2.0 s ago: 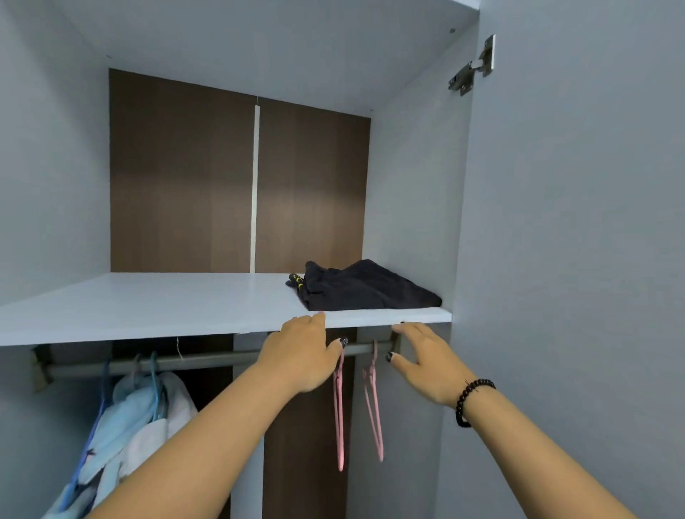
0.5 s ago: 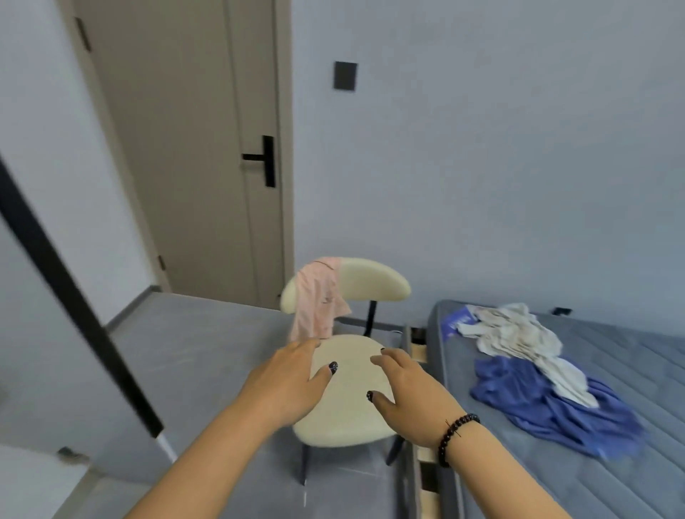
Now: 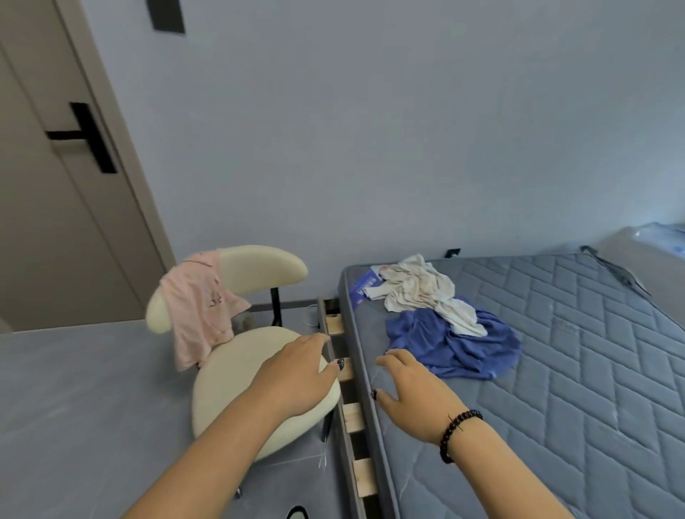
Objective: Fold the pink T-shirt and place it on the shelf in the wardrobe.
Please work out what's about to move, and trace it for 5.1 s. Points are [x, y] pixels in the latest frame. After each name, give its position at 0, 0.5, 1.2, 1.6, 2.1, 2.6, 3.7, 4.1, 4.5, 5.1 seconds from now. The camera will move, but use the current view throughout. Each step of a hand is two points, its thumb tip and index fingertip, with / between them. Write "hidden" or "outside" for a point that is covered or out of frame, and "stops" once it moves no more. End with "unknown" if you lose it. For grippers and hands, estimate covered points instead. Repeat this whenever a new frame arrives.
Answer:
pink T-shirt: [199, 304] [199, 304] [199, 304] [205, 293] [208, 299] [213, 239] [288, 234] [251, 285] [215, 327] [265, 259]
left hand: [341, 356]/[332, 329] [356, 290]/[354, 277] [263, 262]/[249, 256] [198, 253]/[191, 255] [190, 253]/[196, 262] [182, 169]/[181, 174] [152, 263]/[160, 263] [159, 222]/[178, 217] [208, 221]/[223, 215] [251, 214]/[259, 211]
right hand: [373, 384]/[371, 356] [380, 316]/[382, 306] [320, 272]/[316, 266] [260, 266]/[258, 261] [249, 265]/[249, 262] [228, 210]/[222, 187] [326, 89]/[309, 93] [305, 163]/[306, 150] [215, 253]/[234, 259] [248, 153]/[236, 157]

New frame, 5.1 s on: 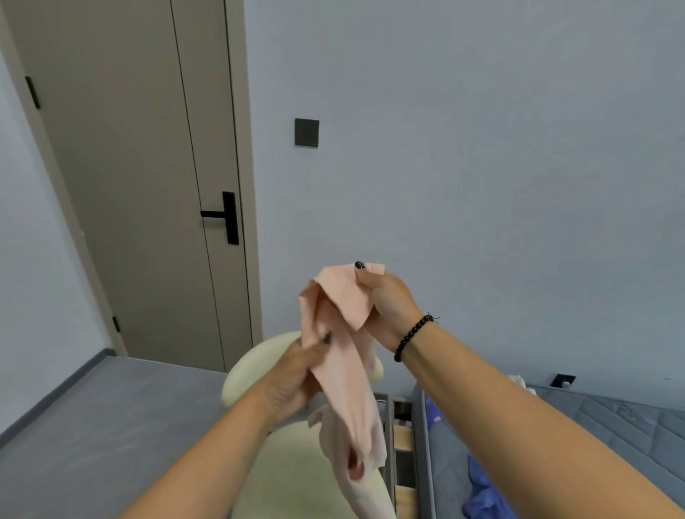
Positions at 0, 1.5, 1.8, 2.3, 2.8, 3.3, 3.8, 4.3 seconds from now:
pink T-shirt: [346, 375] [394, 398] [423, 405] [492, 444] outside outside [556, 491] [512, 458]
left hand: [344, 348]/[350, 332] [357, 392]/[328, 391] [347, 372]/[336, 368] [408, 321]/[415, 324] [483, 345]/[448, 365] [491, 454]/[474, 460] [489, 389]/[476, 393] [481, 396]/[474, 382]
right hand: [352, 274]/[340, 277] [433, 287]/[432, 298] [500, 294]/[505, 317] [675, 332]/outside outside outside [655, 426]/outside [559, 405]/[569, 398]

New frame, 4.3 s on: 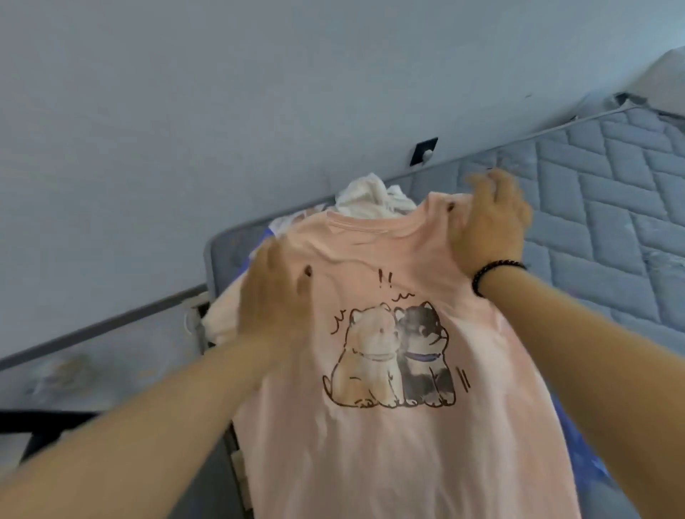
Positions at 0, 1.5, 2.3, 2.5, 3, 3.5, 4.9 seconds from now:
pink T-shirt: [398, 401] outside outside outside outside outside outside
left hand: [303, 266]/[283, 237] outside outside outside outside outside outside
right hand: [457, 206]/[472, 181] outside outside outside outside outside outside

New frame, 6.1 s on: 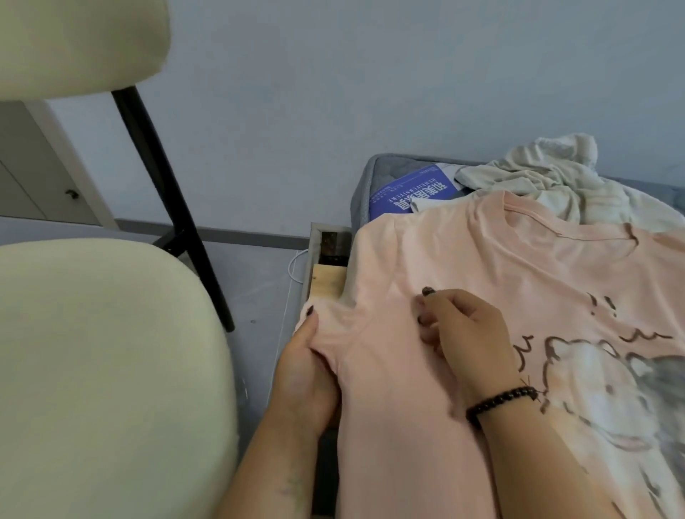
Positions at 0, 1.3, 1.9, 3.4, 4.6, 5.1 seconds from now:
pink T-shirt: [524, 428] [643, 468] outside outside [649, 400] [545, 391]
left hand: [319, 312]/[347, 308] [596, 358]/[583, 307] outside outside [500, 237]/[498, 220] [488, 213]/[474, 202]
right hand: [424, 296]/[416, 311] outside outside outside outside [633, 247]/[629, 233]

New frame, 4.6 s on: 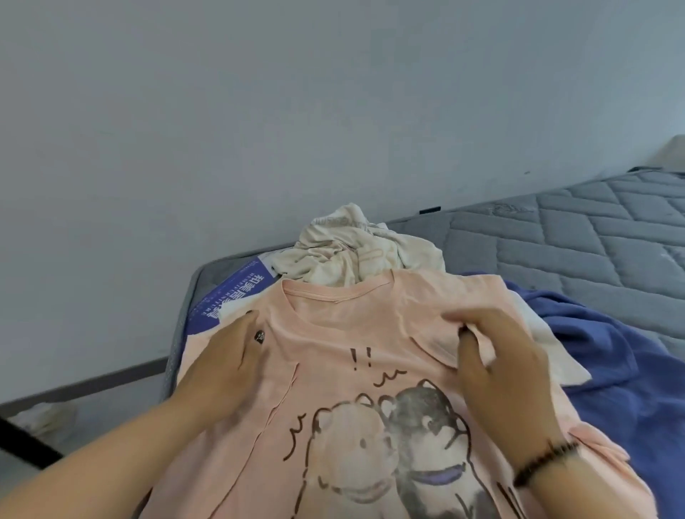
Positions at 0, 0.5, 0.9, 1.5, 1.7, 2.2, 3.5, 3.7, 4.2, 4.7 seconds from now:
pink T-shirt: [385, 439] [375, 440] [363, 455] outside hidden hidden hidden hidden hidden hidden
left hand: [264, 331]/[272, 310] [278, 299]/[274, 290] [261, 304]/[250, 311] outside unknown
right hand: [465, 330]/[442, 314] [401, 283]/[399, 271] [408, 268]/[407, 268] outside unknown

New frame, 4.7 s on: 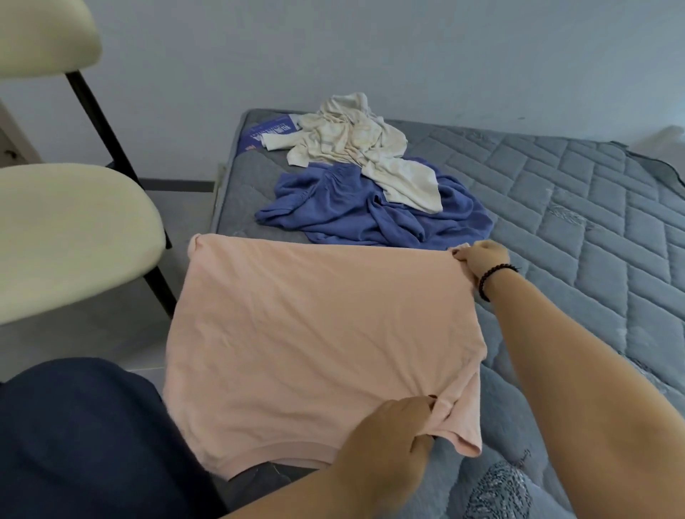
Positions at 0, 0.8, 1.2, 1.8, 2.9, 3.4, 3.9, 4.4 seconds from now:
pink T-shirt: [326, 345] [287, 343] [271, 349] [268, 346] [277, 339] [284, 345] [293, 290] [295, 291]
left hand: [431, 425]/[441, 401] [262, 397]/[253, 415] [179, 407]/[195, 379] [166, 374]/[179, 379] [173, 366]/[174, 383] [184, 380]/[173, 378] [248, 232]/[259, 235] [256, 233]/[265, 239]
right hand: [454, 251]/[464, 249] [369, 194]/[375, 191] [254, 209]/[258, 214] [255, 222]/[256, 214] [331, 410]/[362, 378] [361, 424]/[344, 417] [353, 333]/[370, 301] [349, 296]/[359, 297]

